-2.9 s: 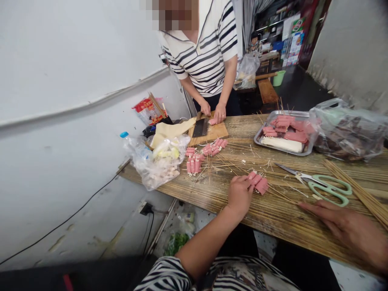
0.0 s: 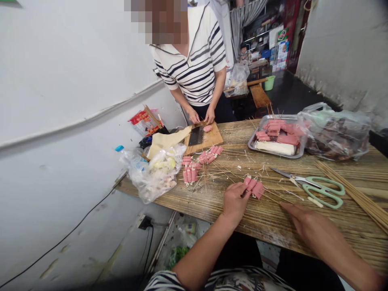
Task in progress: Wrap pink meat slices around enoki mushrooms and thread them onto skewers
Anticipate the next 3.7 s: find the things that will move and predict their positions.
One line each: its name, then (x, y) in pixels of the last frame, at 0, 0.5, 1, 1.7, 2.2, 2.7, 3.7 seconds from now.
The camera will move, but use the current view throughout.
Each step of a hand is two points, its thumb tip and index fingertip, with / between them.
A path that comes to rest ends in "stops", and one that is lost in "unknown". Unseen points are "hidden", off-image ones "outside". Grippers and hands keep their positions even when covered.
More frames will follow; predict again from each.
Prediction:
skewer of pink meat and enoki rolls: (255, 188) (255, 187) (254, 188) (252, 191) (252, 191) (252, 191) (259, 148)
left hand: (251, 190)/(253, 188) (251, 190)/(254, 189) (251, 191)/(254, 187) (239, 197)/(245, 190) (248, 189)/(252, 181) (250, 190)/(254, 182) (244, 193)/(248, 183)
right hand: (296, 214)/(279, 204) (287, 209)/(272, 201) (279, 205)/(267, 197) (291, 206)/(290, 209) (288, 209)/(284, 207) (286, 207)/(281, 204) (292, 159)/(289, 160)

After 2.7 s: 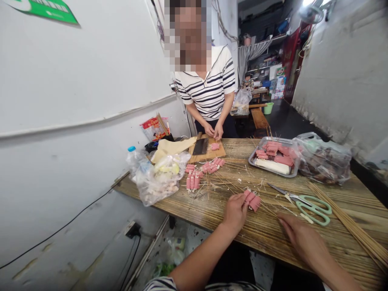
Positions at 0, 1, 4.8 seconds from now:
skewer of pink meat and enoki rolls: (253, 200) (260, 165) (240, 158)
left hand: (250, 201)/(254, 194) (244, 204)/(248, 194) (254, 218)/(262, 217)
right hand: (281, 220)/(276, 218) (287, 178)/(285, 178) unknown

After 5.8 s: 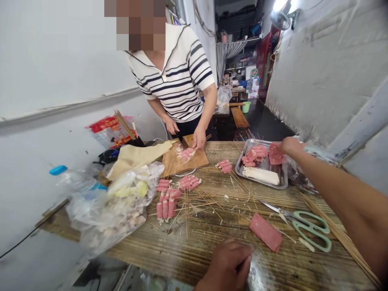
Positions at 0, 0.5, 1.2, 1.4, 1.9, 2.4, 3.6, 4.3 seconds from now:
thin pink meat slice: (276, 154) (274, 199) (262, 230) (262, 230) (262, 230) (263, 231) (242, 257) (241, 255)
left hand: (250, 258)/(258, 257) (249, 258)/(259, 256) (250, 260)/(258, 258) (250, 262)/(259, 258) (249, 259)/(256, 254) (260, 251)/(265, 244) (228, 276)/(234, 267) (231, 261)/(238, 253)
right hand: (275, 144)/(281, 147) (277, 193)/(279, 194) (284, 207)/(283, 209) (272, 182)/(269, 179) (269, 232)/(263, 227) (273, 238)/(266, 239) (274, 240)/(267, 235) (270, 180)/(273, 182)

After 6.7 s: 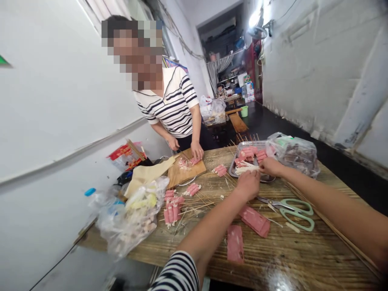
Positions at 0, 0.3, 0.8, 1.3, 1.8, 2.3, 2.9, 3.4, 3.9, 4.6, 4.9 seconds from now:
small bunch of enoki mushrooms: (250, 167) (251, 165) (255, 158) (255, 166) (254, 186) (245, 202) (240, 207) (231, 212) (231, 240) (234, 245) (235, 246)
left hand: (259, 180)/(260, 176) (260, 178)/(259, 176) (258, 182)/(259, 181) (256, 177)/(260, 159) (253, 191)/(253, 193) (243, 204)/(244, 214) (245, 210)/(239, 218) (229, 211)/(232, 204) (234, 239)/(236, 236) (232, 251)/(240, 249) (228, 255)/(237, 247)

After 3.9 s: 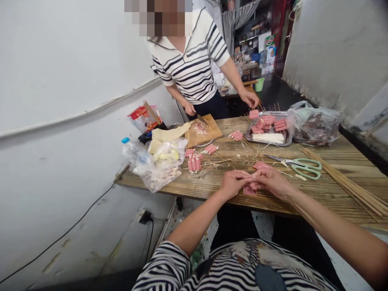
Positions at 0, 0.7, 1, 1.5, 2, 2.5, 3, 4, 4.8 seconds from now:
thin pink meat slice: (250, 188) (249, 185) (249, 185) (249, 182) (249, 181) (249, 181) (249, 180) stops
small bunch of enoki mushrooms: (250, 179) (250, 185) (250, 187) (250, 186) hidden hidden hidden hidden hidden
left hand: (253, 179)/(254, 178) (248, 189)/(254, 189) (244, 192)/(251, 189) (251, 197)/(252, 189) (250, 185)/(252, 186) (249, 183)/(251, 184) (249, 185)/(249, 184) (251, 186)/(248, 188) (250, 186)/(248, 184)
right hand: (250, 176)/(254, 180) (254, 188)/(250, 191) (252, 195)/(252, 193) (253, 190)/(251, 191) (253, 183)/(252, 187) (251, 189)/(249, 187) (248, 183)/(248, 189) stops

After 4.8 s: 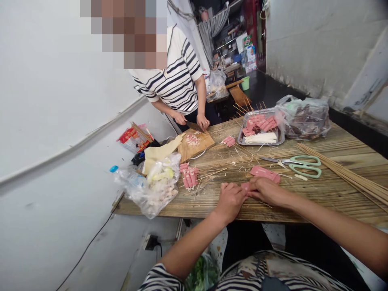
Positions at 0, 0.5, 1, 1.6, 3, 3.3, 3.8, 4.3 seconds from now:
left hand: (250, 196)/(247, 194) (247, 196)/(245, 196) (248, 196)/(245, 193) (249, 194)/(246, 196) (250, 188)/(247, 194) (249, 188)/(247, 193) (250, 186)/(248, 190) (248, 185)/(245, 186)
right hand: (247, 193)/(251, 197) (247, 194)/(245, 194) (247, 195)/(249, 199) (247, 193)/(250, 195) (250, 191)/(249, 192) (249, 191)/(250, 194) (247, 187)/(249, 190) (244, 184)/(251, 188)

